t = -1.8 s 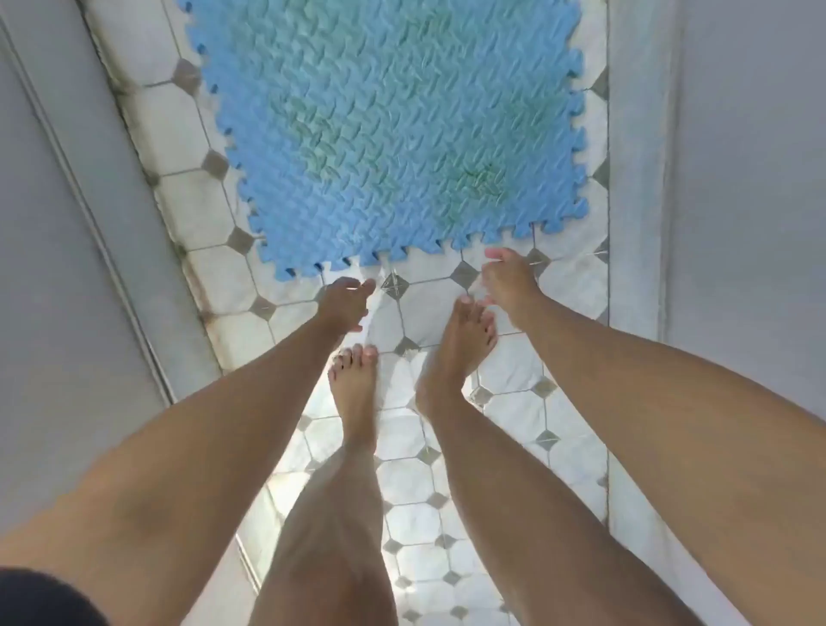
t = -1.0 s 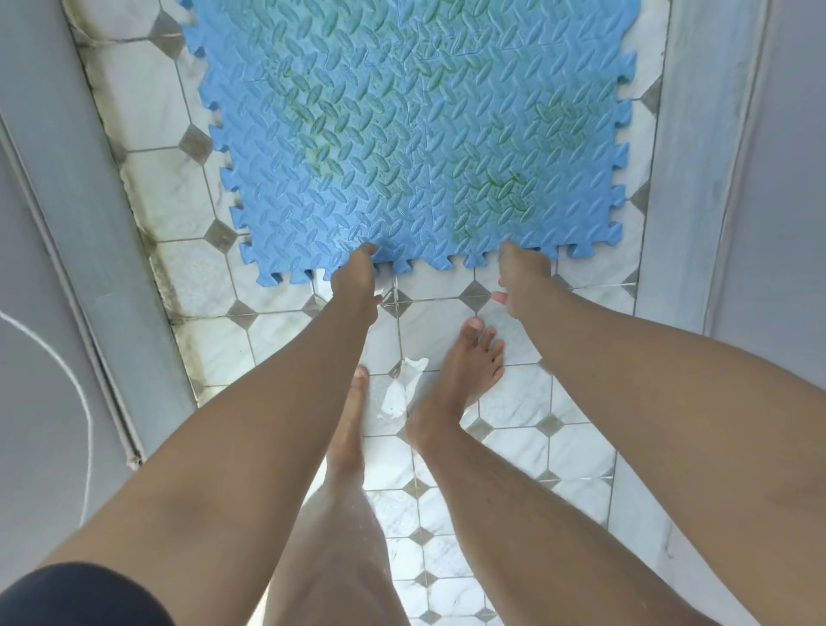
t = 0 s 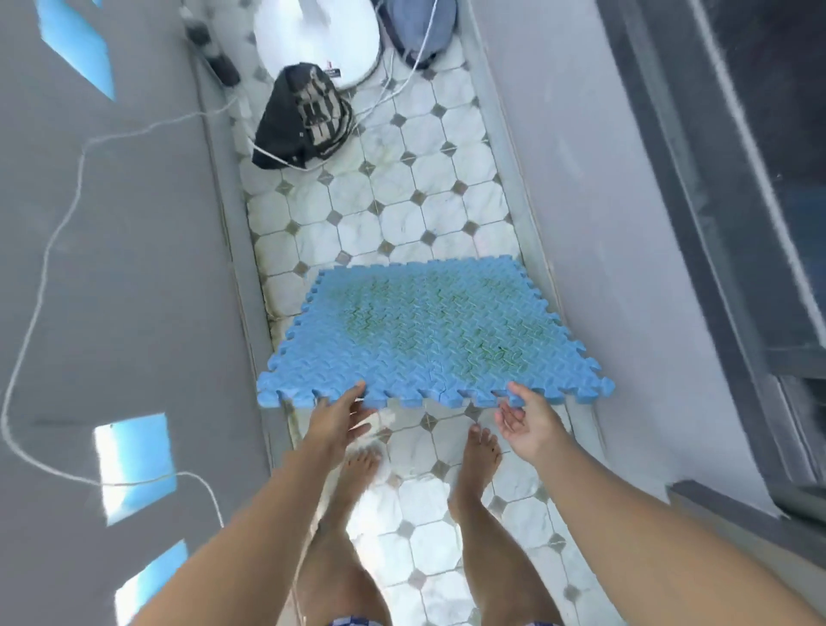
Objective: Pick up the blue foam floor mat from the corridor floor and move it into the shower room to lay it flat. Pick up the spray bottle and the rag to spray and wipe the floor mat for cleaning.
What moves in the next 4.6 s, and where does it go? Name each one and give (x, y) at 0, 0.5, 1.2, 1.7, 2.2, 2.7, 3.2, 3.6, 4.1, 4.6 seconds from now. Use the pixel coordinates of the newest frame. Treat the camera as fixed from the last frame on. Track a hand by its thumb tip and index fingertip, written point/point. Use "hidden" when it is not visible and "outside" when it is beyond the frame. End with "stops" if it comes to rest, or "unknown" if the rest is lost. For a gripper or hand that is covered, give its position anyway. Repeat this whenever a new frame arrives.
blue foam floor mat: (426, 323) (463, 435) outside outside outside outside outside outside stops
left hand: (365, 388)/(365, 392) (383, 429)/(375, 411) outside outside outside outside outside outside unknown
right hand: (508, 386)/(506, 390) (496, 597)/(491, 604) outside outside outside outside outside outside unknown

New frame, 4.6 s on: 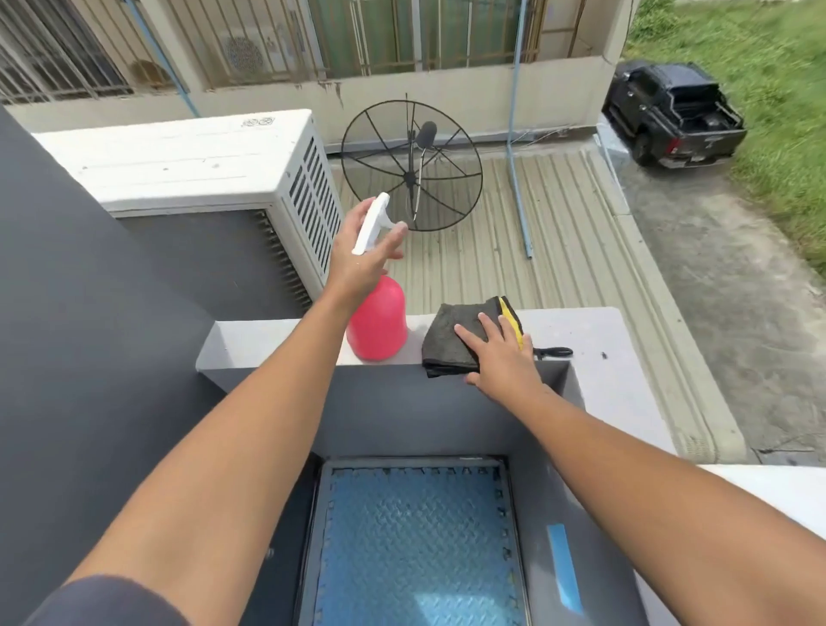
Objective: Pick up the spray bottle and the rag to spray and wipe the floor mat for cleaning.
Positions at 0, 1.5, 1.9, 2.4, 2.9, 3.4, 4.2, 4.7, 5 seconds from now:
pink spray bottle: (377, 307) outside outside outside outside outside outside outside outside
gray and yellow rag: (470, 338) (430, 576) (424, 558) (410, 582) (424, 573) (419, 577) (422, 571) (419, 574) (413, 581)
left hand: (404, 227)/(382, 206) outside outside outside outside outside outside outside outside
right hand: (467, 377)/(461, 324) (431, 567)/(432, 572) (423, 548)/(423, 543) (413, 568)/(408, 559) (425, 560)/(422, 549) (419, 564)/(415, 556) (422, 558)/(419, 547) (419, 562)/(416, 552) (413, 570)/(408, 562)

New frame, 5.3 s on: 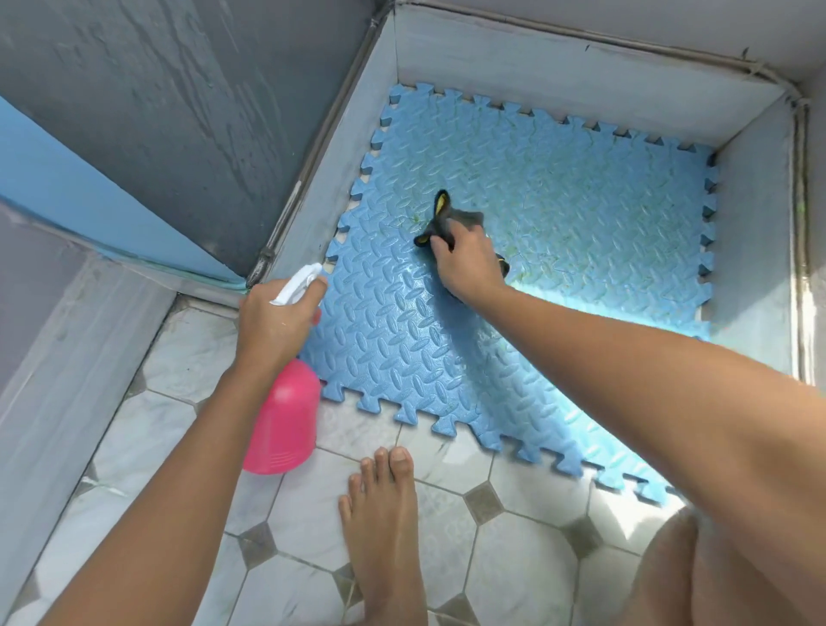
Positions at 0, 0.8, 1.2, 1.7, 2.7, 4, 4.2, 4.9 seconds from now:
pink spray bottle: (284, 413) (279, 418) (289, 391) (375, 351) (361, 357) (388, 352) (399, 356) (402, 358)
gray and yellow rag: (458, 235) (384, 254) (493, 280) (665, 264) (475, 367) (667, 261) (667, 272) (608, 422)
left hand: (321, 275)/(317, 311) (312, 279)/(312, 312) (372, 276)/(362, 290) (516, 339)/(469, 325) (478, 286)/(432, 295) (530, 350)/(478, 335) (530, 322)/(474, 317) (529, 298)/(488, 304)
right hand: (437, 235)/(442, 226) (384, 283)/(369, 262) (516, 301)/(489, 278) (674, 295)/(669, 266) (484, 399)/(472, 391) (653, 287)/(677, 247) (646, 292)/(664, 270) (581, 410)/(576, 404)

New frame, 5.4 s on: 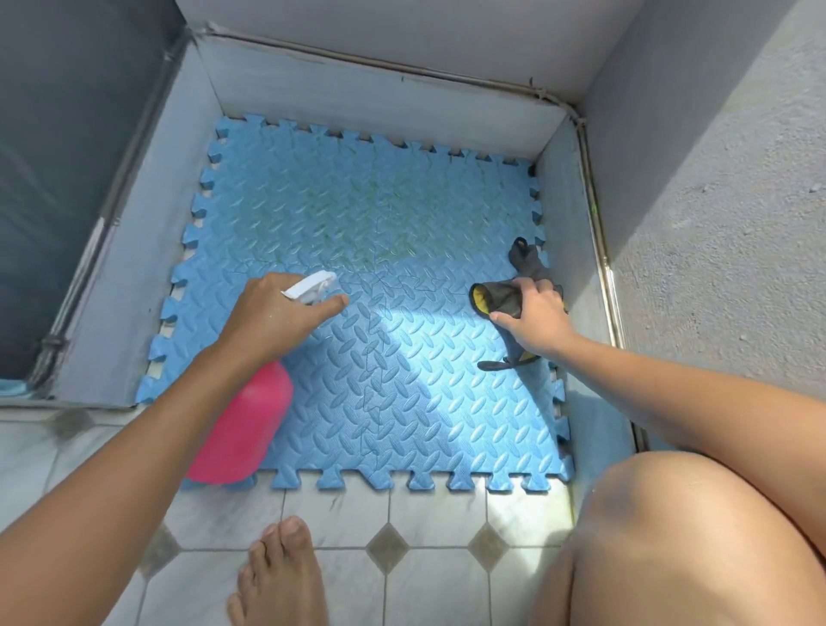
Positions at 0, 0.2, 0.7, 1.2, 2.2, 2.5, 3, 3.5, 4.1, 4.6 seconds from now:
pink spray bottle: (245, 418) (246, 408) (289, 324) (310, 289) (282, 288) (282, 291) (278, 292) (246, 321) (188, 331) (195, 341)
gray and yellow rag: (514, 299) (520, 300) (505, 293) (504, 287) (412, 191) (466, 236) (479, 215) (463, 193) (429, 182) (426, 183)
left hand: (346, 291)/(304, 316) (341, 279)/(294, 309) (399, 244)/(354, 254) (405, 207)/(357, 209) (355, 195)/(319, 208) (358, 197)/(321, 208) (355, 193)/(321, 214) (318, 215)/(287, 242) (275, 229)/(226, 244) (249, 215)/(206, 244)
right hand: (493, 313)/(518, 283) (507, 301)/(517, 285) (470, 277)/(492, 275) (470, 279)/(491, 274) (397, 241)/(393, 239) (472, 232)/(484, 225) (482, 208)/(487, 195) (452, 202)/(457, 185) (406, 180)/(419, 165) (403, 182)/(417, 167)

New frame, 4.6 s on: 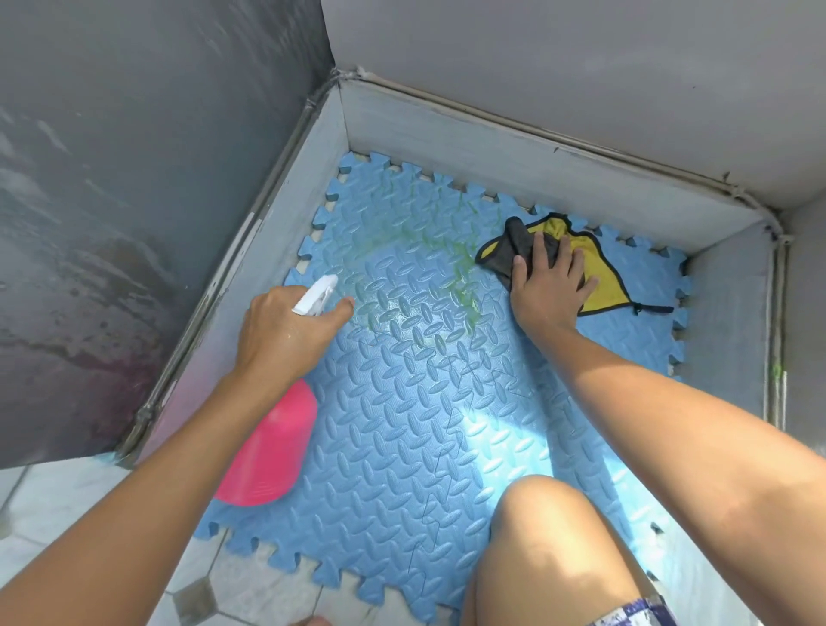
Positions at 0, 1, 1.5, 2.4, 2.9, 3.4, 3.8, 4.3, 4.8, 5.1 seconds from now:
pink spray bottle: (271, 439) (300, 391) (312, 388) (239, 483) (224, 476) (239, 440) (259, 398) (235, 426) (221, 467) (198, 516)
gray and yellow rag: (549, 263) (547, 262) (549, 261) (550, 267) (411, 346) (374, 249) (494, 250) (403, 194) (389, 315) (495, 254)
left hand: (352, 297)/(303, 329) (397, 276)/(351, 303) (415, 287)/(369, 297) (324, 335)/(287, 364) (313, 328)/(257, 367) (310, 292)/(269, 325) (330, 257)/(291, 287) (294, 279)/(253, 313) (298, 319)/(263, 351) (292, 365)/(256, 385)
right hand: (522, 259)/(541, 240) (520, 259)/(541, 240) (520, 259)/(541, 239) (519, 266)/(538, 245) (390, 379)/(381, 335) (346, 275)/(348, 242) (481, 262)/(497, 234) (370, 192)/(394, 170) (384, 349)/(360, 327) (472, 266)/(477, 237)

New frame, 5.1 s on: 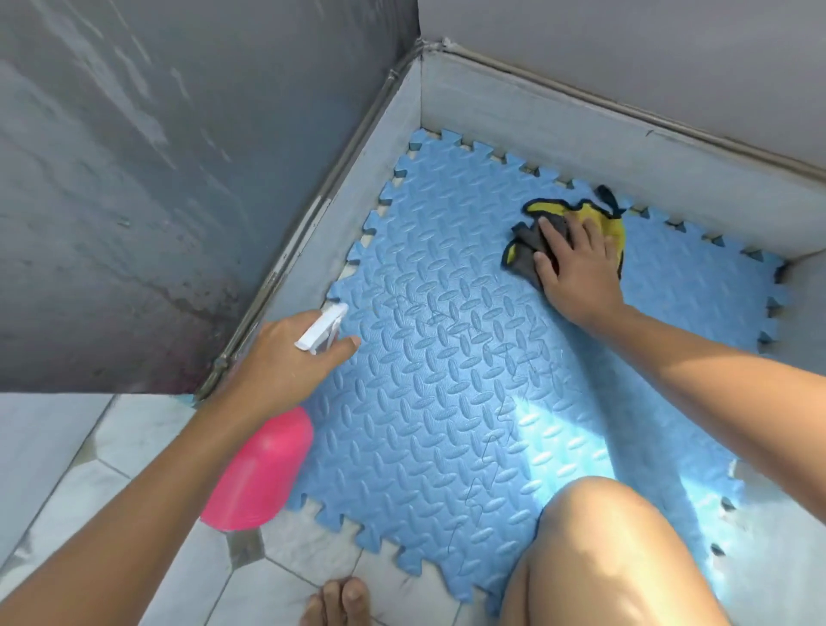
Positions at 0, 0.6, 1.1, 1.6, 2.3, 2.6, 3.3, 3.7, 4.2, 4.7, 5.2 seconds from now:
pink spray bottle: (263, 465) (198, 559) (191, 568) (246, 511) (348, 325) (336, 352) (351, 367) (277, 428) (73, 568) (27, 493) outside
gray and yellow rag: (565, 243) (382, 295) (457, 249) (392, 274) (680, 266) (547, 239) (720, 288) (458, 277) (320, 401) (316, 409) (335, 409)
left hand: (357, 334)/(321, 350) (286, 416)/(255, 435) (279, 415)/(261, 427) (341, 364)/(311, 383) (438, 212)/(399, 232) (401, 218)/(372, 252) (403, 261)/(391, 248) (297, 360)/(272, 295) (87, 476)/(54, 429) (42, 426)/outside outside
right hand: (540, 253)/(547, 223) (355, 334)/(343, 301) (445, 267)/(438, 233) (386, 302)/(378, 269) (648, 265)/(671, 245) (509, 245)/(519, 220) (676, 285)/(707, 268) (411, 304)/(415, 267) (285, 453)/(281, 405) (278, 458)/(277, 408) (333, 437)/(311, 420)

